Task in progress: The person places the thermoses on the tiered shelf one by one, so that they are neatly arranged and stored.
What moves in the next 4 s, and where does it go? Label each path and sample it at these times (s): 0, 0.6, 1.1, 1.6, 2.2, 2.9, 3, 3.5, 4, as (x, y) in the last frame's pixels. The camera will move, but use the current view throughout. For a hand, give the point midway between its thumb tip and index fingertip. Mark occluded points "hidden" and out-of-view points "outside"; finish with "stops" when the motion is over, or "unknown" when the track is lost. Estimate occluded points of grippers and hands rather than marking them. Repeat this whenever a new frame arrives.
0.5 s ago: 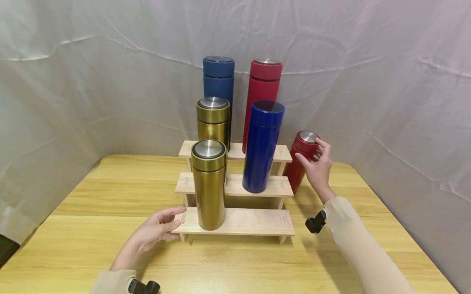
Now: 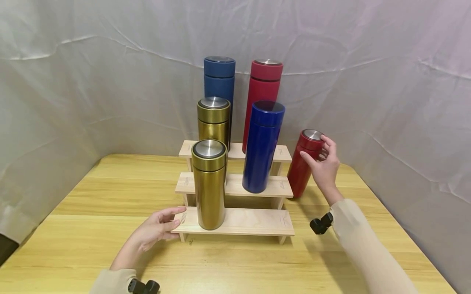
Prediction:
glossy dark red thermos: (303, 164) (309, 168) (317, 175) (323, 183) (308, 187) (273, 189) (269, 190) (260, 188) (260, 188)
right hand: (313, 145) (322, 147) (333, 152) (341, 157) (329, 160) (289, 167) (285, 168) (272, 168) (272, 166)

